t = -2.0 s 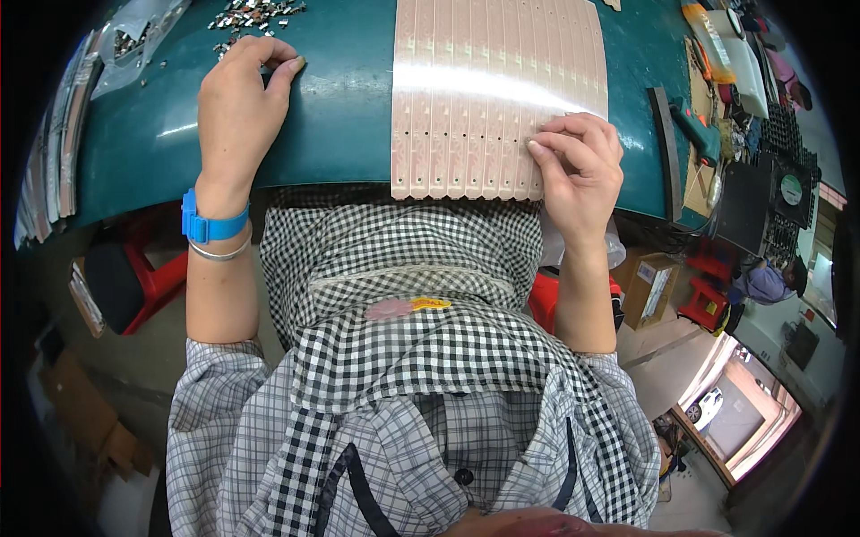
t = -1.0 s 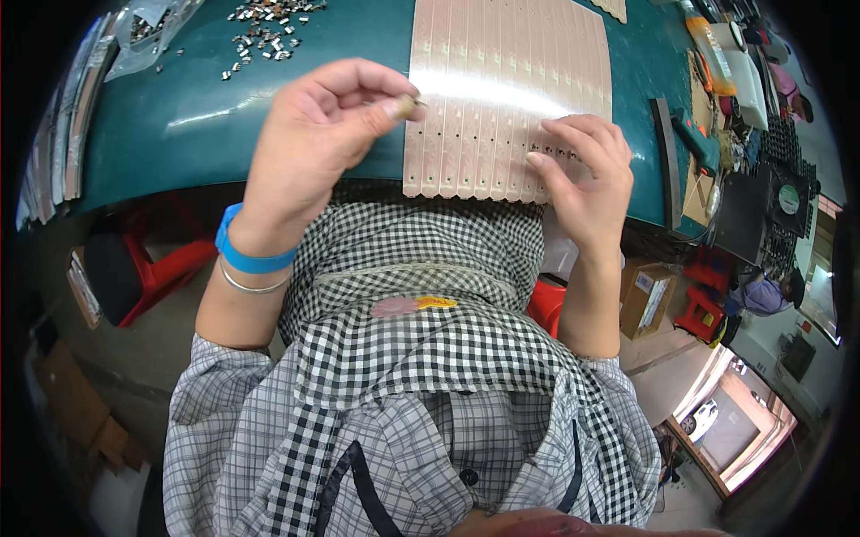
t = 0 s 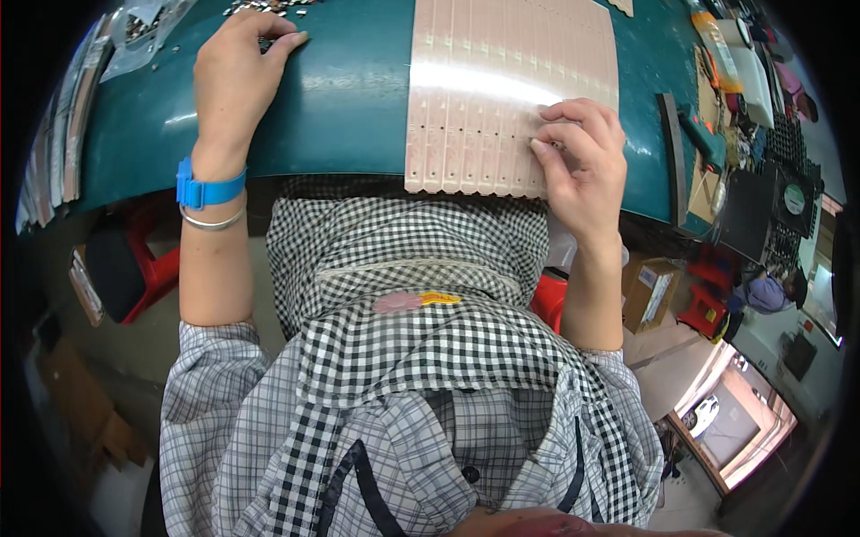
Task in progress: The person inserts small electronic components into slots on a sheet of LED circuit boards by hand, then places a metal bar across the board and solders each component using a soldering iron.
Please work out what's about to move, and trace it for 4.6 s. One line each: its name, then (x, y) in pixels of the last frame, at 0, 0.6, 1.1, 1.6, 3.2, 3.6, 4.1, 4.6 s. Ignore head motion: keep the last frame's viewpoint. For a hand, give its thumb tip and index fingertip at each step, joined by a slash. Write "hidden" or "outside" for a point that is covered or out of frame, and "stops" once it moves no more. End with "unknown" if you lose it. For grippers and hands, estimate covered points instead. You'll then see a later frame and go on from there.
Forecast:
small metal component: hidden (305, 30) (431, 106) (502, 187) (514, 136) hidden hidden hidden
small metal component: hidden hidden hidden hidden (393, 77) (476, 140) (512, 132) (503, 130)
left hand: (298, 33)/(289, 21) (290, 39)/(283, 29) (417, 113)/(433, 91) (484, 182)/(484, 168) (381, 67)/(388, 78) (466, 129)/(473, 139) (299, 49)/(293, 36) (327, 65)/(317, 57)
right hand: (544, 145)/(549, 139) (542, 141)/(541, 138) (558, 139)/(565, 128) (497, 188)/(501, 174) (527, 142)/(533, 132) (485, 150)/(488, 139) (526, 136)/(529, 129) (512, 132)/(514, 131)

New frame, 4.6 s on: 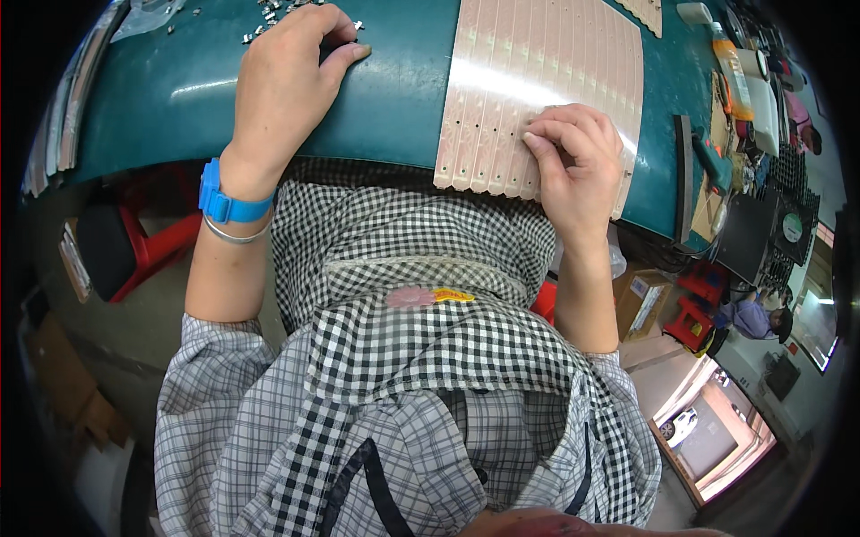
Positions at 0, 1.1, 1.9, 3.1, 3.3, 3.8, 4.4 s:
small metal component: hidden (373, 43) (404, 65) (508, 150) (532, 126) (511, 131) (505, 130)
left hand: (354, 45)/(345, 36) (357, 53)/(361, 43) (394, 70)/(399, 60) (492, 139)/(488, 109) (409, 32)/(402, 18) (365, 29)/(356, 23) (405, 45)/(410, 44)
right hand: (535, 135)/(539, 134) (537, 131)/(538, 131) (535, 131)/(533, 128) (506, 162)/(512, 146) (541, 132)/(548, 123) (524, 133)/(527, 129) (520, 134)/(525, 131)

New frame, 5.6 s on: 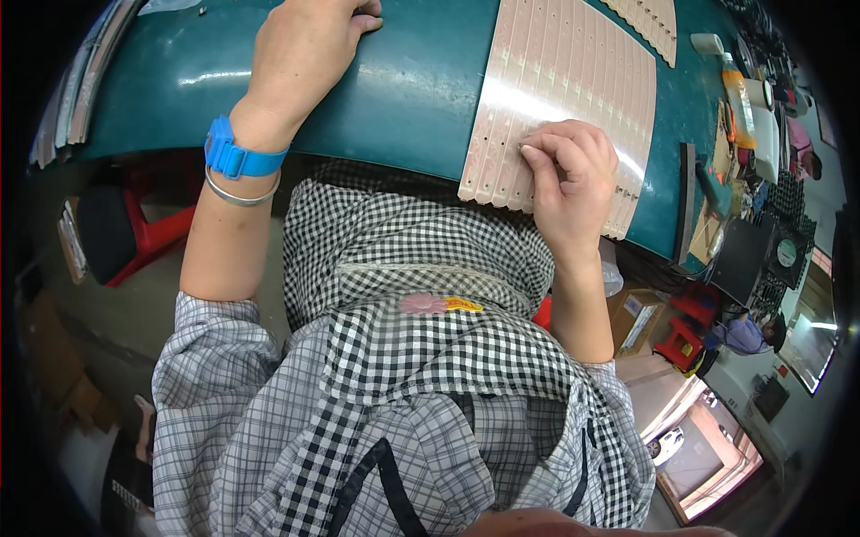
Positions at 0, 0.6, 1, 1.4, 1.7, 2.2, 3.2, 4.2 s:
small metal component: hidden hidden hidden (462, 85) (518, 146) (551, 142) (505, 138) (518, 128)
small metal component: hidden hidden hidden hidden hidden hidden (317, 21) (472, 118)
left hand: (372, 19)/(371, 14) (365, 24)/(367, 18) (379, 15)/(374, 10) (453, 79)/(468, 69) (511, 137)/(498, 95) (321, 17)/(308, 2) (304, 23)/(301, 17) (466, 113)/(478, 83)
right hand: (530, 148)/(536, 146) (529, 146)/(536, 144) (522, 144)/(529, 145) (536, 136)/(539, 125) (521, 156)/(523, 137) (562, 143)/(568, 139) (518, 143)/(527, 135) (534, 132)/(540, 121)

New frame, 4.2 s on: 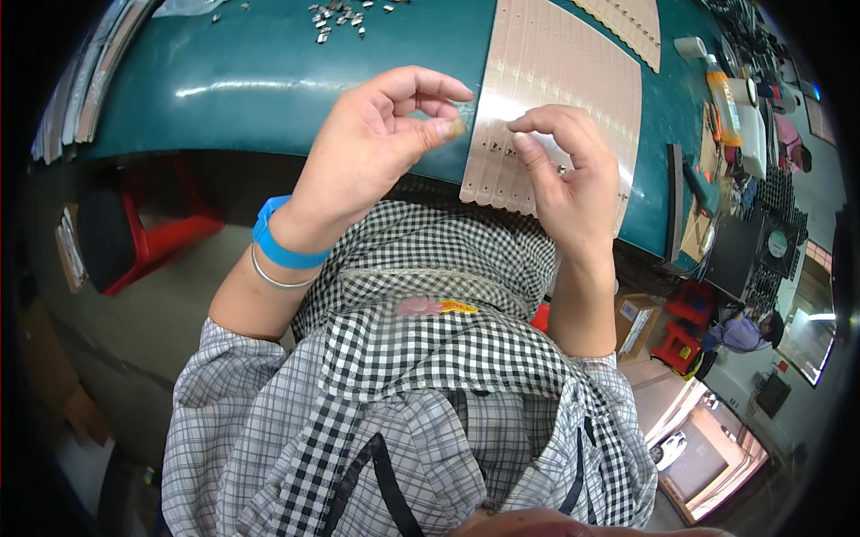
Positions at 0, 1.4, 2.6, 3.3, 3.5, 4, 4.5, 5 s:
LED circuit board sheet: (560, 105) (560, 105) (587, 109) (629, 126) (633, 129) (642, 135) (654, 142) (644, 134)
small metal component: (464, 124) (470, 136) (491, 108) hidden hidden hidden hidden hidden
left hand: (458, 121)/(469, 93) (410, 77)/(428, 73) (459, 163)/(485, 159) (459, 91)/(458, 72) (440, 92)/(425, 64) (449, 100)/(428, 60) (445, 93)/(404, 54) (443, 80)/(417, 55)
right hand: (522, 137)/(528, 127) (492, 142)/(495, 140) (606, 245)/(643, 218) (693, 239)/(714, 237) (693, 238)/(715, 236) (690, 241)/(713, 240) stops

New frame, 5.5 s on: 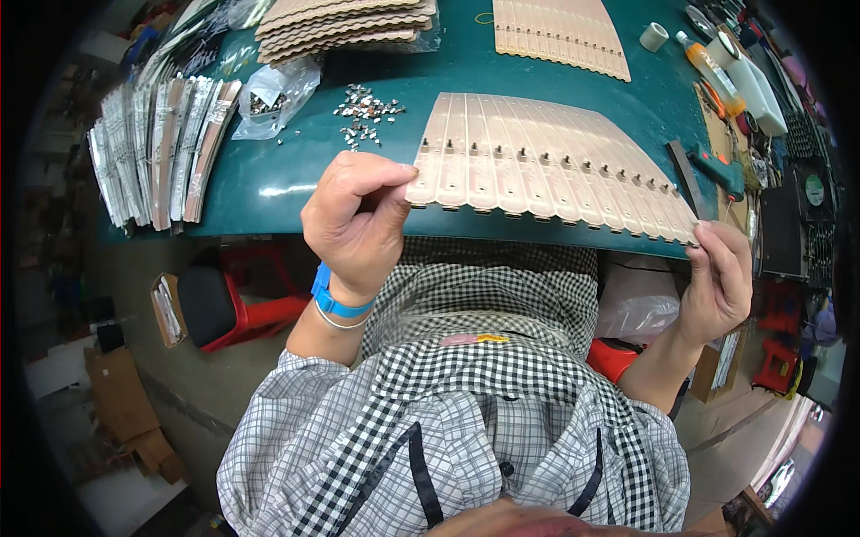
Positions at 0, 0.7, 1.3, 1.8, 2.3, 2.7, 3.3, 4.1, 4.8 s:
LED circuit board sheet: (543, 150) (547, 157) (546, 158) (546, 156) (549, 155) (549, 156) (550, 154) (530, 159) (553, 102)
left hand: (420, 176)/(404, 166) (425, 169)/(429, 149) (403, 163)/(398, 148) (425, 170)/(423, 120) (444, 162)/(455, 151) (441, 160)/(453, 155) (429, 176)/(419, 149) (415, 165)/(416, 157) (394, 101)/(377, 78)
right hand: (683, 243)/(701, 226) (697, 240)/(713, 224) (686, 230)/(704, 220) (697, 236)/(711, 221) (702, 233)/(715, 217) (703, 234)/(715, 218) (700, 237)/(713, 221) (639, 176)/(647, 145) (686, 149)/(688, 146)

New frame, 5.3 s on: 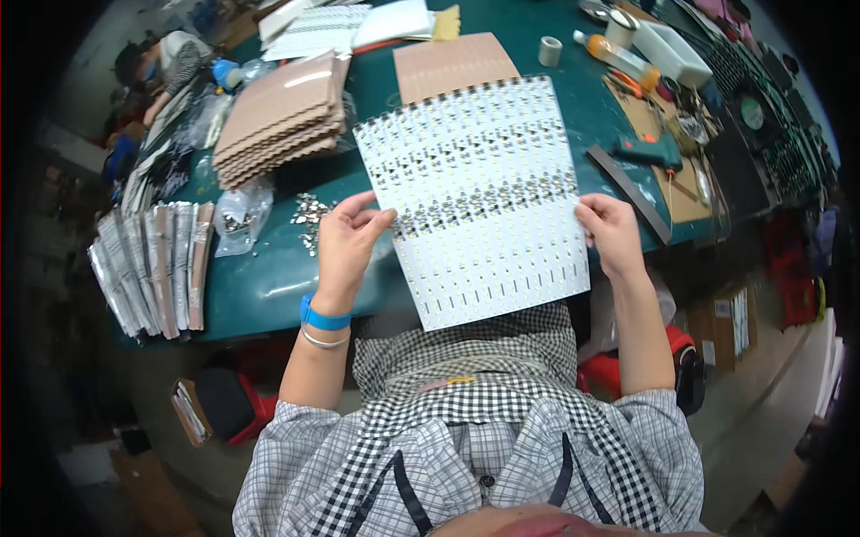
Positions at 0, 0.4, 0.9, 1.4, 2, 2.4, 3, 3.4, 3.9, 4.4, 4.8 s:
LED circuit board sheet: (481, 201) (490, 229) (486, 233) (480, 229) (502, 242) stops
dark metal bar: (633, 192) (633, 192) (633, 192) (633, 192) (615, 184) (493, 194) (499, 201) (517, 203) stops
left hand: (394, 209)/(387, 187) (418, 240)/(407, 216) (415, 239)/(403, 218) (402, 235)/(387, 216) (303, 229)/(327, 221) (356, 225)/(377, 227) (411, 226)/(425, 225) (553, 224)/(512, 167) (619, 252)/(598, 202) (565, 220)/(562, 215) (525, 176)/(522, 173)
right hand: (576, 207)/(570, 207) (568, 226)/(567, 223) (566, 231)/(568, 216) (566, 222)/(569, 208) (634, 205)/(641, 186) (518, 207)/(509, 183) (510, 220)/(503, 190) (518, 258)/(528, 248) (606, 236)/(616, 235) (739, 183)/(728, 171) (749, 171)/(738, 160)

